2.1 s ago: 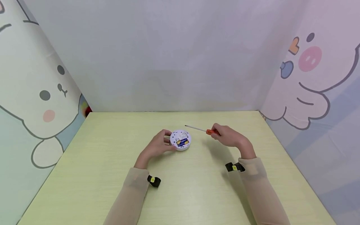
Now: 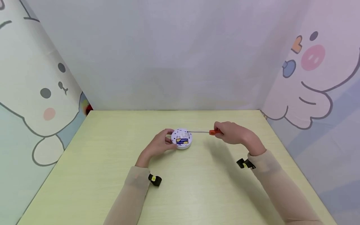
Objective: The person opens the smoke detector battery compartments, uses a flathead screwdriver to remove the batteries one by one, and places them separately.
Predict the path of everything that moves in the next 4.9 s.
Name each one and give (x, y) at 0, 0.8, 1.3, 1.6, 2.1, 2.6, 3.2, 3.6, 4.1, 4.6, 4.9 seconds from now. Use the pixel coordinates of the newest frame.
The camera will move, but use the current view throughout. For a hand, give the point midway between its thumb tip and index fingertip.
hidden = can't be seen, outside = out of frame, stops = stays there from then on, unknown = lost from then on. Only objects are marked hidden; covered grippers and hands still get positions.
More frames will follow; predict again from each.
orange-handled flathead screwdriver: (210, 133) (208, 133) (205, 132) (203, 132) (200, 132) (202, 131) (207, 131) (208, 132) (210, 134) (211, 137) (211, 138)
right hand: (217, 137) (215, 134) (213, 132) (211, 131) (206, 132) (210, 130) (214, 132) (216, 133) (218, 137) (219, 141) (219, 142)

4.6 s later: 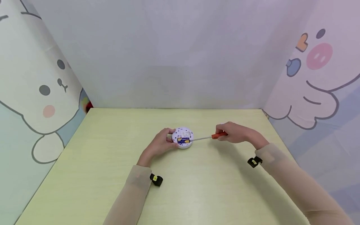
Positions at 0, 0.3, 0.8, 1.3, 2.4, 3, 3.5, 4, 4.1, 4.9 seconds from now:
orange-handled flathead screwdriver: (213, 136) (213, 137) (213, 140) (212, 140) (214, 140) (215, 140) (218, 134) (212, 127) (211, 124) (211, 123)
right hand: (221, 140) (220, 141) (219, 144) (219, 145) (221, 145) (222, 146) (226, 139) (218, 131) (217, 130) (215, 128)

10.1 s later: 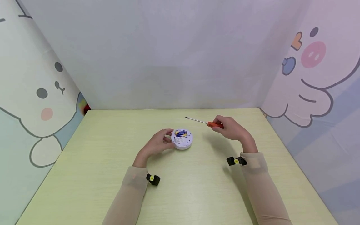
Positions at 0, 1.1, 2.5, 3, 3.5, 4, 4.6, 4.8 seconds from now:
orange-handled flathead screwdriver: (209, 124) (209, 125) (208, 128) (206, 126) (203, 125) (200, 123) (201, 124) (203, 124)
right hand: (214, 128) (214, 129) (216, 131) (214, 128) (210, 126) (206, 123) (208, 123) (210, 125)

